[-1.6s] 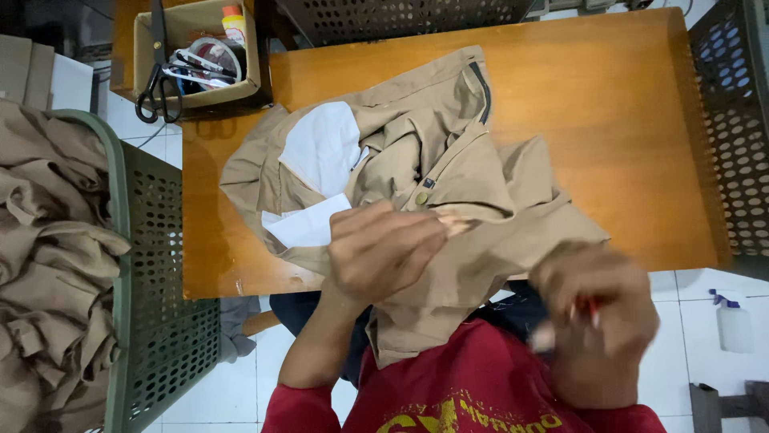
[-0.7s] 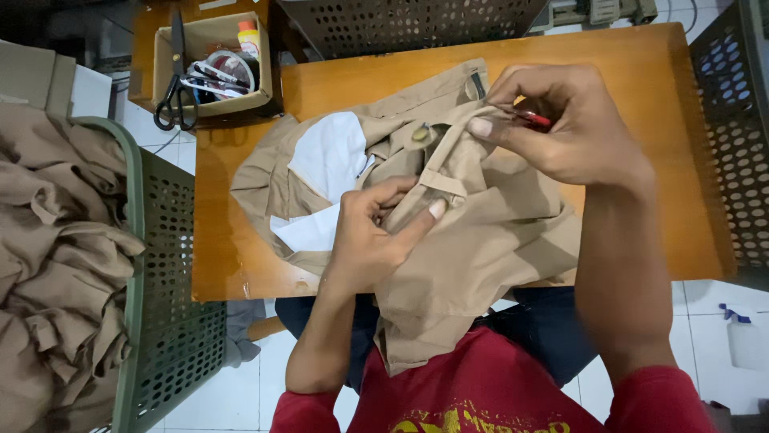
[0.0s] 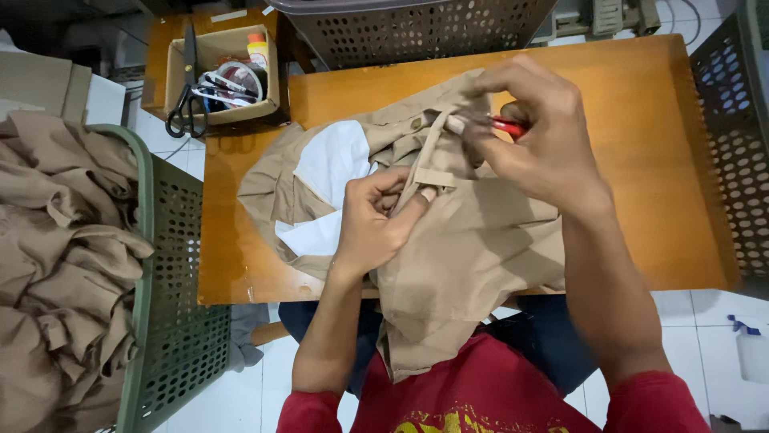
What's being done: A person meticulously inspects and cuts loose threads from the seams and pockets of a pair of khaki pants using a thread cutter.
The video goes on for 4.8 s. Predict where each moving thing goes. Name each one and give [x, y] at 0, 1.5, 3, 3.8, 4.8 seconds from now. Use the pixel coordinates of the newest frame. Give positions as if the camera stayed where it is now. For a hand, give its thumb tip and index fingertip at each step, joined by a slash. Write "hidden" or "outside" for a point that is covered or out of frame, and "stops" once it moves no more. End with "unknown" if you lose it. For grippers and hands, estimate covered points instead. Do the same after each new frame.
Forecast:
khaki pants: [418, 210] [413, 204] [408, 198] [409, 214] [401, 210]
red thread cutter: [495, 123] [503, 180] [532, 212] [587, 250] [593, 301]
left hand: [428, 191]/[438, 183] [382, 207]/[373, 239] [424, 217]/[451, 216] [486, 262]/[488, 251] [464, 254]/[460, 241]
right hand: [477, 121]/[467, 93] [464, 170]/[467, 152] [483, 196]/[493, 148] [536, 219]/[530, 228] [537, 276]/[539, 281]

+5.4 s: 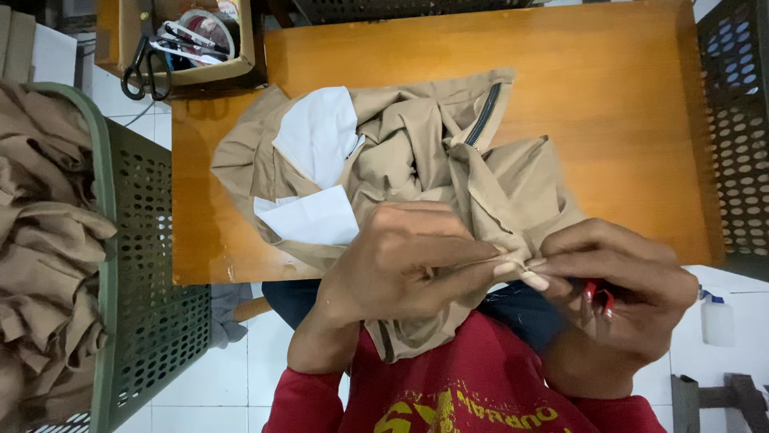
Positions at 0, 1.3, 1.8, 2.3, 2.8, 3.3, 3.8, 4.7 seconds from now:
red thread cutter: [597, 298] [530, 265] [528, 262] [526, 262] [530, 262] [532, 262] [527, 263] [526, 265]
left hand: [505, 271]/[510, 254] [501, 271]/[501, 253] [499, 266]/[497, 252] [497, 269]/[498, 252] [491, 261]/[498, 247] [494, 266]/[500, 245] [492, 270]/[500, 248] [494, 262]/[491, 257]
right hand: [546, 284]/[541, 263] [541, 271]/[541, 248] [536, 267]/[534, 245] [535, 266]/[535, 247] [535, 270]/[540, 242] [536, 266]/[541, 248] [533, 272]/[533, 245] [532, 271]/[537, 251]

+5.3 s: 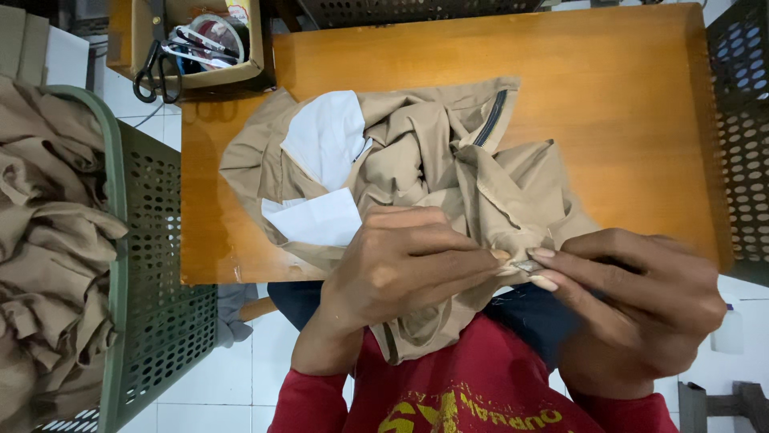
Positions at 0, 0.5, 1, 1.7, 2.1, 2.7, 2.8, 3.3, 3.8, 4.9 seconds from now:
red thread cutter: [532, 267] [534, 266] [529, 265] [538, 265] [558, 262] [542, 270] [542, 270] [539, 271] [536, 267] [601, 259]
left hand: [499, 263]/[497, 259] [498, 259]/[494, 258] [497, 256]/[490, 258] [498, 257]/[495, 256] [484, 262]/[501, 255] [490, 266]/[507, 255] [493, 265]/[507, 255] [495, 262]/[505, 256] [487, 263]/[503, 258] [479, 261]/[465, 260]
right hand: [542, 274]/[543, 256] [543, 276]/[545, 249] [540, 272]/[542, 253] [541, 275]/[550, 253] [553, 267]/[551, 237] [550, 277]/[546, 250] [554, 278]/[550, 253] [549, 277]/[551, 258] [542, 266]/[546, 254] [540, 230]/[564, 218]

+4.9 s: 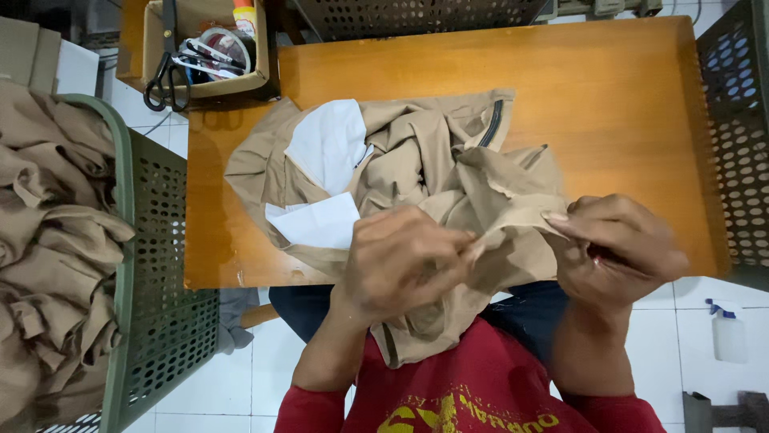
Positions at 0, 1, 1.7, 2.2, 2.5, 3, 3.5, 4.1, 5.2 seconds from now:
khaki pants: [408, 198] [403, 196] [394, 193] [394, 191] [395, 190] [398, 180] [409, 185] stops
red thread cutter: [595, 254] [539, 301] [528, 261] [528, 257] [529, 253] [559, 263] [564, 267] [566, 269] [541, 190]
left hand: [476, 256]/[462, 254] [482, 236]/[474, 229] [481, 244]/[489, 246] [482, 246]/[488, 248] [483, 244]/[485, 244] [453, 221]/[442, 213] [449, 231]/[434, 197] [467, 236]/[469, 223] [390, 186]/[413, 184]
right hand: [536, 227]/[558, 215] [487, 279]/[506, 265] [527, 266]/[532, 239] [528, 261]/[533, 240] [528, 253]/[536, 242] [480, 270]/[541, 216] [516, 223]/[529, 225] [513, 250]/[537, 235] [505, 179]/[503, 188]

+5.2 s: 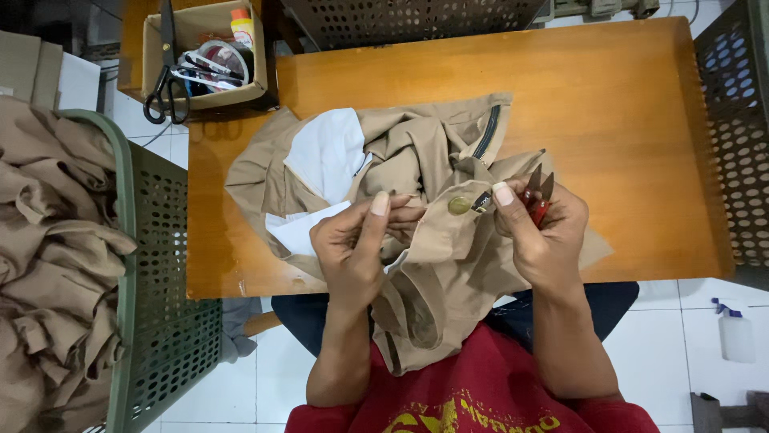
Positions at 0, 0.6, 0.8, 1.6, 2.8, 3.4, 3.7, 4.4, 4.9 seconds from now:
khaki pants: [411, 198] [409, 208] [406, 207] [396, 207] [394, 208] [407, 205] stops
red thread cutter: [537, 198] [572, 193] [561, 239] [514, 248] [524, 262] [499, 168] [512, 177] [541, 221] [525, 231]
left hand: [385, 199]/[408, 197] [414, 234]/[410, 226] [406, 227]/[406, 219] [462, 243]/[467, 234] [455, 243]/[455, 230] [391, 217]/[395, 203] [430, 222]/[413, 174] [442, 246]/[456, 243] [439, 250]/[451, 260]
right hand: [501, 188]/[499, 196] [533, 176]/[529, 183] [501, 249]/[511, 249] [485, 244]/[483, 231] [520, 266]/[516, 246] [470, 169]/[468, 173] [468, 167]/[472, 172] [495, 202]/[497, 206] [492, 217]/[493, 206]

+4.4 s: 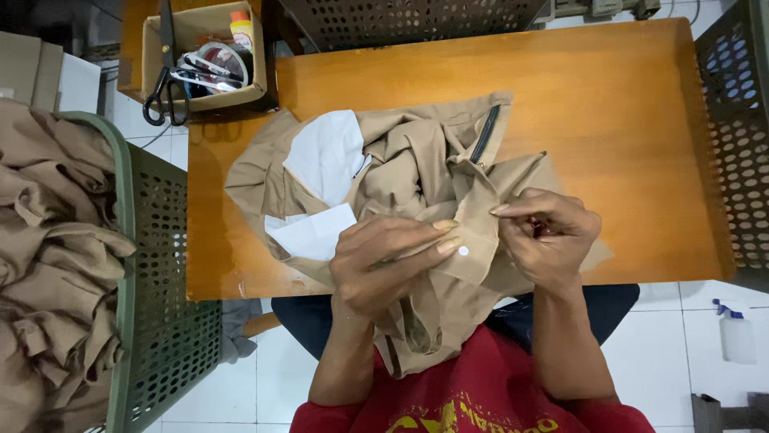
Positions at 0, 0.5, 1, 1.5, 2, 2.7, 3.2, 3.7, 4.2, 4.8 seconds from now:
red thread cutter: [541, 225] [525, 235] [530, 239] [524, 252] [529, 274] [522, 278] [520, 278] [519, 275] [521, 278] [545, 283]
left hand: [441, 251]/[455, 249] [438, 255]/[451, 265] [440, 324]/[434, 298] [459, 263]/[473, 279] [479, 268]/[473, 277] [502, 278]/[484, 278] [485, 273]/[480, 263] [484, 273]/[479, 271] [481, 273]/[478, 283] [476, 277]/[478, 277]
right hand: [494, 206]/[496, 210] [492, 221]/[493, 209] [486, 233]/[490, 230] [490, 252]/[496, 227] [520, 274]/[522, 253] [524, 281]/[529, 267] [523, 278]/[525, 266] [522, 274]/[526, 266] [525, 278]/[530, 268] [499, 288]/[506, 255]

